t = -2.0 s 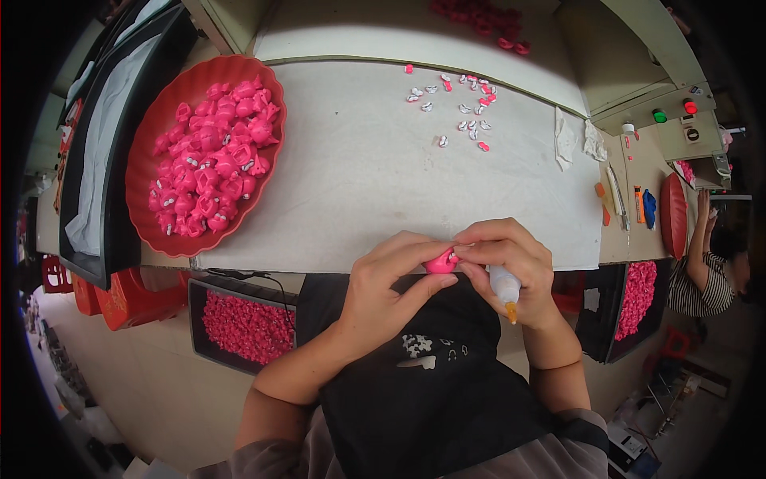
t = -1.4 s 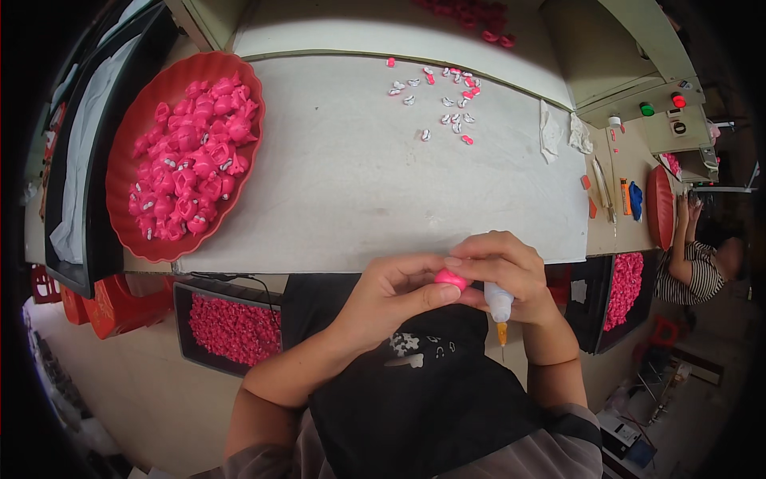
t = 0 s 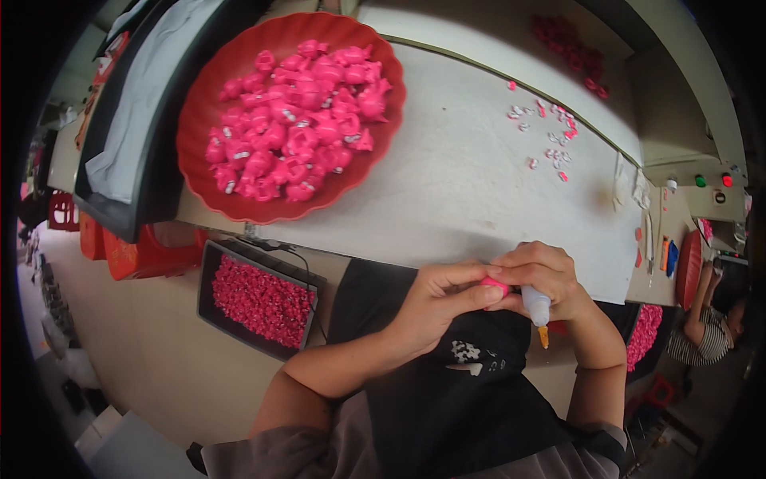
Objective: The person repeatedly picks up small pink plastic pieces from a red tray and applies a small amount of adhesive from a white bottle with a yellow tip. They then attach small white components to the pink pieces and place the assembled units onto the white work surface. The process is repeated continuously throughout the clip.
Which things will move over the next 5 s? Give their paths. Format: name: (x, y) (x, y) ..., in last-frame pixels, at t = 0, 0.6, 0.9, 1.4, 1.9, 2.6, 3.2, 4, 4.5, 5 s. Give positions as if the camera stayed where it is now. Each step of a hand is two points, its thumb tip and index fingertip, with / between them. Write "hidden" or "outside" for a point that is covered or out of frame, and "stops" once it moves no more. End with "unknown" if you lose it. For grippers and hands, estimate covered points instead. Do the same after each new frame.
white glue bottle with yellow tip: (536, 305) (503, 272) (594, 275) (615, 281) (623, 302) (583, 330) (582, 332) (570, 187) (594, 231) (581, 290)
pink plastic toy body: (590, 84) (590, 84) (590, 84) (605, 140) (513, 252) (519, 267) (520, 273) (505, 246) (515, 252) (531, 269)
small white and pink eye piece: (563, 176) (563, 176) (563, 176) (563, 176) (563, 176) (563, 176) (563, 176) (558, 178) (565, 222) (545, 268)
left hand: (492, 291)/(508, 279) (263, 175)/(246, 132) (592, 105)/(601, 92) (611, 152)/(605, 139) (514, 273)/(520, 235) (517, 285)/(531, 257) (516, 289)/(533, 262) (507, 265)/(515, 235) (518, 272)/(526, 241) (528, 286)/(538, 257)
right hand: (489, 302)/(490, 271) (463, 267)/(486, 206) (575, 276)/(602, 258) (603, 286)/(617, 266) (617, 315)/(632, 292) (546, 340)/(593, 322) (544, 348)/(593, 323) (562, 189)/(560, 173) (564, 228)/(564, 219) (535, 272)/(547, 261)

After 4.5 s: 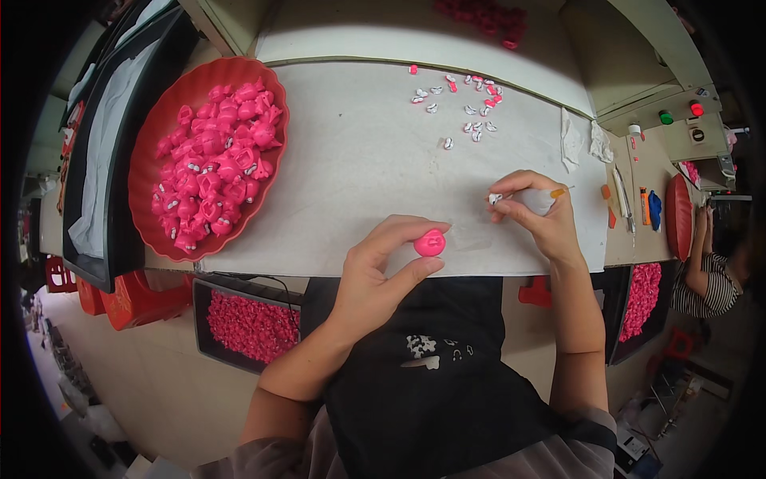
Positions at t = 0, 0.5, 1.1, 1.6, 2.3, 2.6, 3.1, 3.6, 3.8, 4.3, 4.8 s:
white glue bottle with yellow tip: (535, 200) (519, 272) (502, 276) (506, 304) (459, 289) (370, 300) (507, 241) (580, 254) (563, 239) (576, 257) (523, 316)
pink plastic toy body: (430, 243) (453, 258) (454, 264) (457, 284) (415, 276) (327, 282) hidden hidden hidden hidden hidden
pink plastic toy body: (510, 43) (510, 43) (510, 43) (510, 43) (510, 43) (510, 43) (510, 43) (516, 42) (460, 126) (423, 243) (436, 257)
small white and pink eye piece: (494, 198) (464, 255) hidden hidden hidden hidden hidden hidden hidden hidden hidden
left hand: (440, 264)/(441, 229) (458, 276)/(462, 244) (453, 277)/(469, 254) (463, 293)/(473, 280) (407, 279)/(426, 268) (323, 289)/(337, 270) (322, 103)/(320, 67) (521, 51)/(515, 38) (475, 126)/(474, 126) (436, 253)/(445, 229) (439, 275)/(443, 242)
right hand: (499, 204)/(497, 195) (461, 261)/(468, 247) (457, 286)/(459, 253) (456, 301)/(453, 273) (414, 294)/(402, 265) (351, 289)/(308, 273) (464, 242)/(488, 188) (560, 255)/(584, 229) (546, 252)/(561, 222) (576, 267)/(584, 244) (484, 338)/(535, 308)

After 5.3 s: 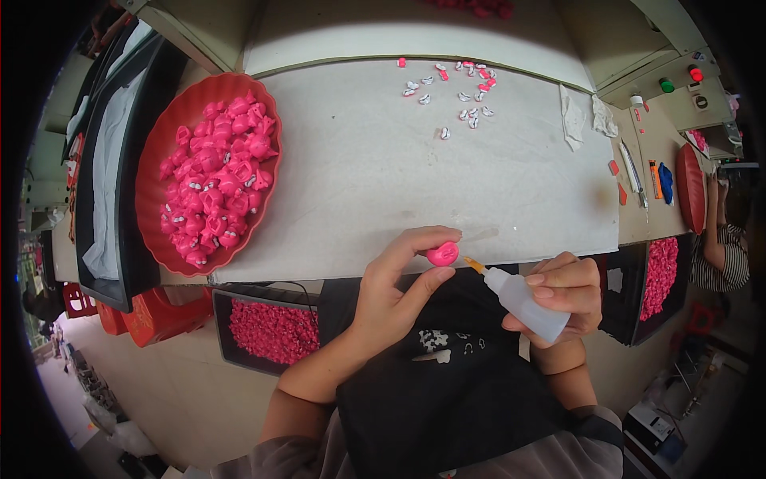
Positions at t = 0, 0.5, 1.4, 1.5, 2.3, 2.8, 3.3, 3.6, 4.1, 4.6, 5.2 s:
white glue bottle with yellow tip: (527, 304) (528, 308) (525, 95) (502, 90) (505, 273) (506, 302) (479, 316) (438, 300) (330, 301) (546, 221) (585, 225)
pink plastic toy body: (443, 254) (443, 254) (411, 232) (413, 234) (441, 254) (457, 288) (431, 300) (398, 291) (283, 288) hidden hidden
small white and pink eye piece: (483, 87) (483, 87) (483, 87) (483, 80) (441, 253) hidden hidden hidden hidden hidden hidden
left hand: (449, 269)/(452, 238) (448, 270)/(453, 237) (415, 251)/(418, 220) (417, 250)/(422, 220) (448, 273)/(449, 241) (462, 298)/(478, 274) (432, 311)/(446, 291) (395, 299)/(412, 279) (290, 297)/(293, 265) (408, 30)/(407, 12) (441, 169)/(444, 141)
right hand: (490, 326)/(538, 297) (488, 329)/(538, 296) (503, 100)/(503, 87) (488, 92)/(491, 81) (453, 271)/(454, 247) (457, 301)/(451, 272) (434, 314)/(418, 291) (401, 309)/(383, 283) (311, 301)/(257, 276) (521, 232)/(545, 184) (571, 241)/(588, 213)

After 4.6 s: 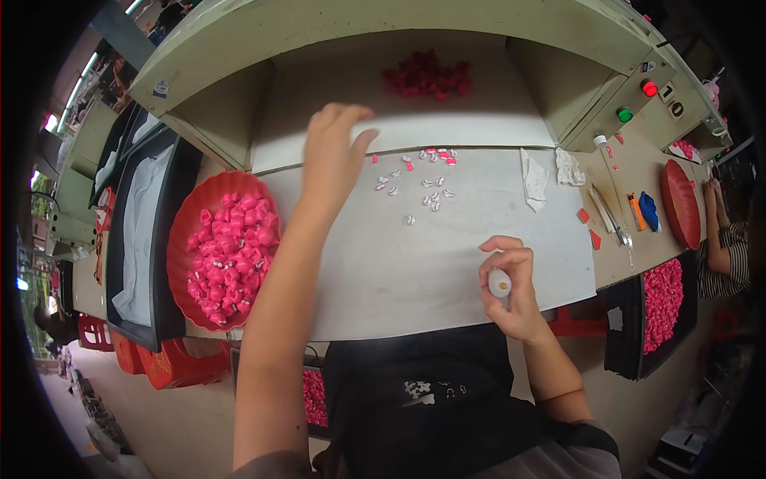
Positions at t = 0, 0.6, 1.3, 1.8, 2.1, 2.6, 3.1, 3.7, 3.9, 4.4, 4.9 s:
white glue bottle with yellow tip: (499, 283) (529, 282) (472, 358) (477, 359) (472, 361) (476, 352) (489, 219) (438, 223) (450, 262) (441, 327) (448, 336)
pink plastic toy body: hidden (398, 246) (407, 321) (411, 320) (412, 322) (410, 321) (384, 301) (381, 303) (388, 304) (399, 311) (411, 330)
small white and pink eye piece: (409, 219) (409, 219) (409, 219) (409, 219) (409, 219) (409, 219) (409, 219) (414, 223) (408, 263) (398, 309) hidden
left hand: (370, 133)/(367, 117) (398, 253)/(403, 228) (414, 335)/(412, 306) (417, 335)/(419, 307) (419, 337)/(420, 311) (417, 333)/(419, 306) (393, 317)/(390, 290) (389, 319)/(383, 292) (393, 318)/(389, 294) (409, 323)/(404, 298) (412, 338)/(426, 317)
right hand: (480, 295)/(492, 252) (516, 298)/(531, 271) (442, 376)/(478, 350) (447, 382)/(485, 350) (444, 383)/(477, 352) (450, 373)/(483, 343) (470, 225)/(465, 208) (425, 223)/(423, 216) (421, 270)/(411, 258) (414, 313)/(399, 299) (417, 343)/(402, 315)

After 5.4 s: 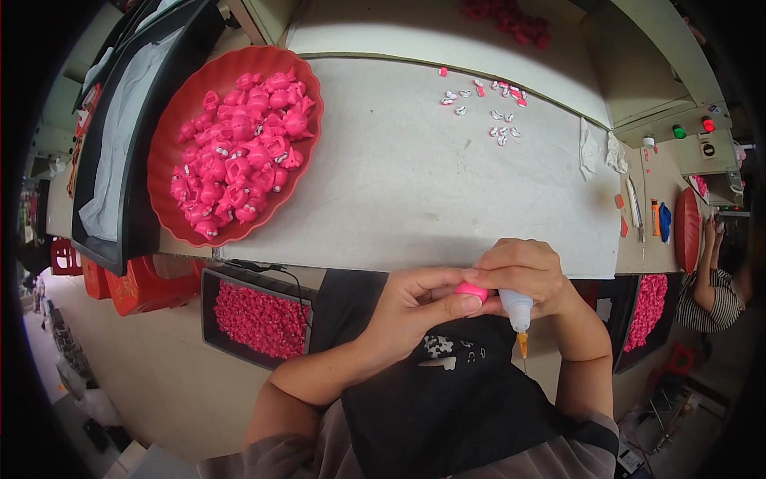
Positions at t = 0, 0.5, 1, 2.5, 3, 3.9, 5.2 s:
white glue bottle with yellow tip: (517, 307) (508, 310) (452, 290) (557, 37) (589, 201) (547, 309) (560, 138)
pink plastic toy body: (472, 292) (460, 293) (404, 278) hidden hidden hidden hidden
pink plastic toy body: hidden hidden hidden hidden (486, 100) (472, 255) (443, 229)
left hand: (472, 300)/(484, 279) (461, 303)/(473, 281) (403, 283)/(415, 263) (499, 38)/(507, 23) (486, 86)/(487, 80) (474, 272)/(481, 238) (444, 247)/(449, 216)
right hand: (471, 308)/(470, 275) (460, 308)/(455, 279) (405, 298)/(392, 264) (542, 34)/(536, 22) (577, 213)/(586, 182) (509, 329)/(558, 302) (541, 137)/(545, 127)

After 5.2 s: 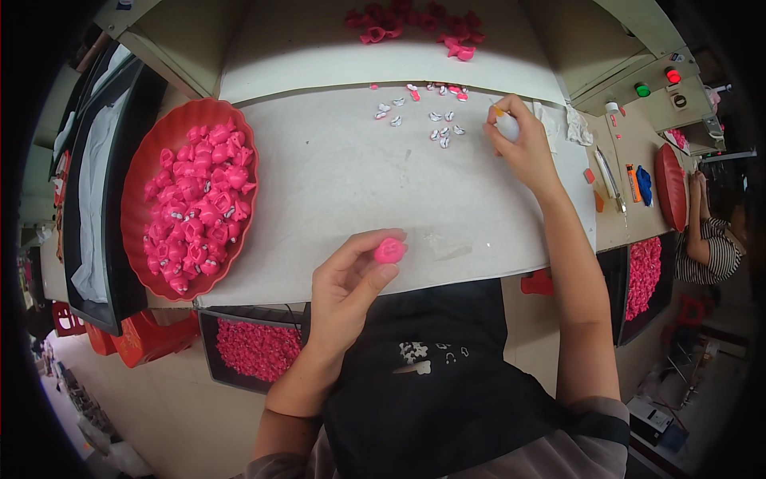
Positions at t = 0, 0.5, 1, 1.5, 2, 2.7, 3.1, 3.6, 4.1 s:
white glue bottle with yellow tip: (507, 126) (476, 105) (489, 269) (480, 296) (486, 318) (472, 325) (460, 301) (465, 330) (467, 306)
pink plastic toy body: (389, 250) (397, 255) (418, 267) (435, 286) (436, 308) (423, 315) (408, 295) (413, 315) (421, 284)
small white and pink eye piece: (462, 97) (451, 161) (428, 264) hidden hidden hidden hidden hidden (429, 289)
left hand: (393, 268)/(394, 235) (402, 272)/(403, 241) (423, 283)/(422, 253) (435, 296)/(445, 273) (438, 315)/(446, 296) (422, 322)/(433, 306) (416, 310)/(413, 285) (418, 324)/(420, 309) (419, 300)/(415, 262)
right hand: (488, 129)/(489, 118) (464, 104)/(470, 95) (432, 273)/(438, 259) (434, 304)/(432, 274) (437, 324)/(432, 298) (425, 333)/(418, 309) (414, 305)/(404, 289) (419, 327)/(409, 313) (415, 296)/(427, 272)

